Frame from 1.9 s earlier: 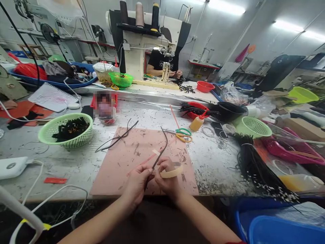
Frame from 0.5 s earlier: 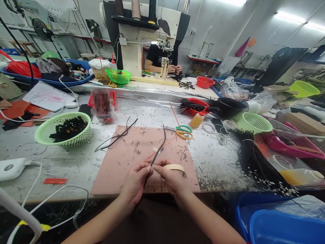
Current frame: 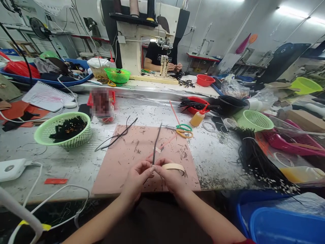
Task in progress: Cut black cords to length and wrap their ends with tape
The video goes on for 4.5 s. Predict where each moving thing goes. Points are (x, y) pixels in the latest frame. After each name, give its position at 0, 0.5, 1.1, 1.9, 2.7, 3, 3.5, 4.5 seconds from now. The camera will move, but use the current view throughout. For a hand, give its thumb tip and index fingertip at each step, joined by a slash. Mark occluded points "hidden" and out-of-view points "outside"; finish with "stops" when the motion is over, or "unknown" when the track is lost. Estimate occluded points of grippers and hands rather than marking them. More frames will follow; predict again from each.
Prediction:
roll of beige masking tape: (173, 169) (172, 167) (172, 166) (171, 165) (207, 147) (199, 156) stops
scissors with green and yellow handles: (181, 130) (181, 130) (181, 130) (181, 130) (181, 130) (181, 130) (178, 135) (105, 169)
long black cord: (153, 161) (154, 163) (154, 166) (154, 163) (141, 155) (139, 154) (121, 147) (78, 185)
left hand: (154, 167)/(152, 170) (153, 168)/(149, 171) (154, 169)/(150, 172) (156, 169)/(155, 174) (140, 158)/(140, 164) (141, 158)/(140, 163) (122, 151)/(124, 156) (88, 161)/(89, 165)
right hand: (153, 165)/(157, 165) (153, 168)/(154, 166) (153, 168)/(151, 169) (152, 167)/(152, 169) (196, 150)/(196, 151) (194, 136)/(193, 134) (177, 139)/(176, 131) (106, 175)/(109, 176)

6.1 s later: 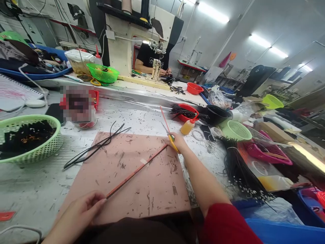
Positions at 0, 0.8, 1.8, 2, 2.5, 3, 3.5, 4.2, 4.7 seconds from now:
roll of beige masking tape: hidden hidden (189, 163) (173, 174) (166, 194) (165, 190) stops
long black cord: (136, 172) (140, 174) (139, 165) (149, 175) (145, 179) (143, 181) (142, 179) (145, 181) (146, 186)
right hand: (169, 143)/(168, 134) (169, 145)/(169, 137) (184, 164)/(186, 164) (167, 174)/(169, 173) (147, 187)/(147, 187) (144, 187)/(148, 186) (143, 187)/(148, 185) (143, 190)/(142, 192) (144, 194)/(138, 192)

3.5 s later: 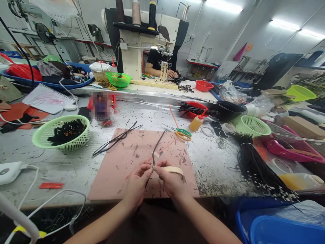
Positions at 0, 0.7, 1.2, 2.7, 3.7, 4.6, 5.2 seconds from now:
roll of beige masking tape: (174, 172) (172, 171) (171, 171) (172, 170) hidden (205, 154) (205, 154)
scissors with green and yellow handles: (180, 133) (180, 133) (180, 133) (180, 133) (177, 132) (130, 170) (116, 163)
long black cord: (153, 162) (155, 162) (157, 166) (159, 168) (139, 157) (89, 187) (84, 187)
left hand: (153, 168)/(152, 169) (154, 169)/(151, 173) (155, 171)/(157, 167) (158, 175)/(155, 181) (141, 162)/(139, 167) (107, 156)/(108, 160) (95, 169)/(96, 168)
right hand: (154, 167)/(159, 168) (154, 169)/(154, 171) (155, 171)/(150, 170) (154, 173)/(157, 175) (181, 135)/(179, 126) (129, 176)/(127, 172) (113, 172)/(111, 163)

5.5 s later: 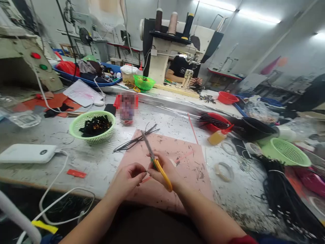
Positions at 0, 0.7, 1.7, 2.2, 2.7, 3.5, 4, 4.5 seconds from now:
roll of beige masking tape: (224, 171) (224, 171) (224, 171) (224, 171) (224, 166) (207, 190) (217, 188) (210, 187)
scissors with green and yellow handles: (156, 163) (202, 143) (203, 147) (223, 184) (236, 202) stops
long black cord: (145, 174) (167, 165) (170, 169) (172, 163) (186, 163) (181, 170) (181, 170) (186, 171)
left hand: (149, 173)/(146, 174) (147, 181)/(143, 183) (145, 186)/(145, 189) (173, 166)/(173, 166) (187, 168)/(187, 169) (191, 180)/(185, 180) (183, 175)/(188, 176) (190, 179)/(185, 169)
right hand: (149, 173)/(145, 156) (197, 147)/(195, 139) (200, 149)/(199, 141) (213, 185)/(217, 177) (217, 162)/(221, 166) (191, 182)/(189, 182) (196, 177)/(195, 176) (192, 178)/(196, 175)

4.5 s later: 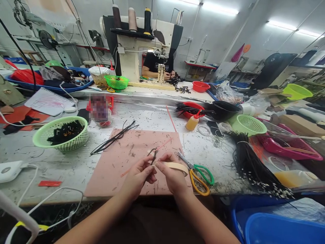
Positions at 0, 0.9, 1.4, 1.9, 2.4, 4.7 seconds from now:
roll of beige masking tape: (176, 168) (175, 170) (175, 170) (178, 175) (178, 171) (208, 155)
long black cord: (153, 159) (156, 164) (158, 160) (159, 166) (156, 168) (207, 229)
left hand: (155, 165)/(155, 158) (154, 165)/(148, 165) (157, 166)/(151, 168) (158, 176)/(157, 180) (156, 174)/(156, 177) (210, 224)/(204, 224)
right hand: (158, 163)/(162, 160) (155, 166)/(153, 165) (157, 164)/(159, 168) (158, 175)/(155, 177) (155, 171)/(156, 173) unknown

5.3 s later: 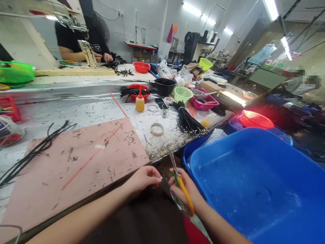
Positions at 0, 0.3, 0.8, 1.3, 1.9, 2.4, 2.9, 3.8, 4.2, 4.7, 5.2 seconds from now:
roll of beige masking tape: (157, 129) (157, 129) (157, 129) (157, 129) (157, 129) (157, 129) (152, 131) (142, 135) (105, 165) (119, 160) (110, 165)
scissors with green and yellow handles: (179, 183) (136, 164) (123, 123) (122, 124) (123, 125) (123, 126) (123, 123) (117, 124) stops
long black cord: (165, 184) (132, 174) (90, 163) (92, 165) (96, 164) (97, 162) (92, 162) (86, 155) (88, 163) (86, 162) (86, 165)
left hand: (163, 181)/(158, 178) (133, 174)/(127, 175) (54, 200)/(58, 203) (58, 204)/(58, 211) (56, 205)/(58, 211) (55, 204)/(59, 209) (50, 198)/(50, 204) (85, 161)/(85, 160) (88, 169)/(87, 173) (84, 170)/(83, 174) (84, 171)/(85, 173)
right hand: (169, 188)/(170, 172) (132, 173)/(130, 158) (125, 127)/(121, 121) (124, 127)/(120, 122) (126, 128)/(123, 123) (126, 129)/(123, 124) (125, 125)/(126, 120) (134, 135)/(135, 136) (92, 171)/(93, 169) (98, 163)/(97, 166) (86, 170)/(94, 166)

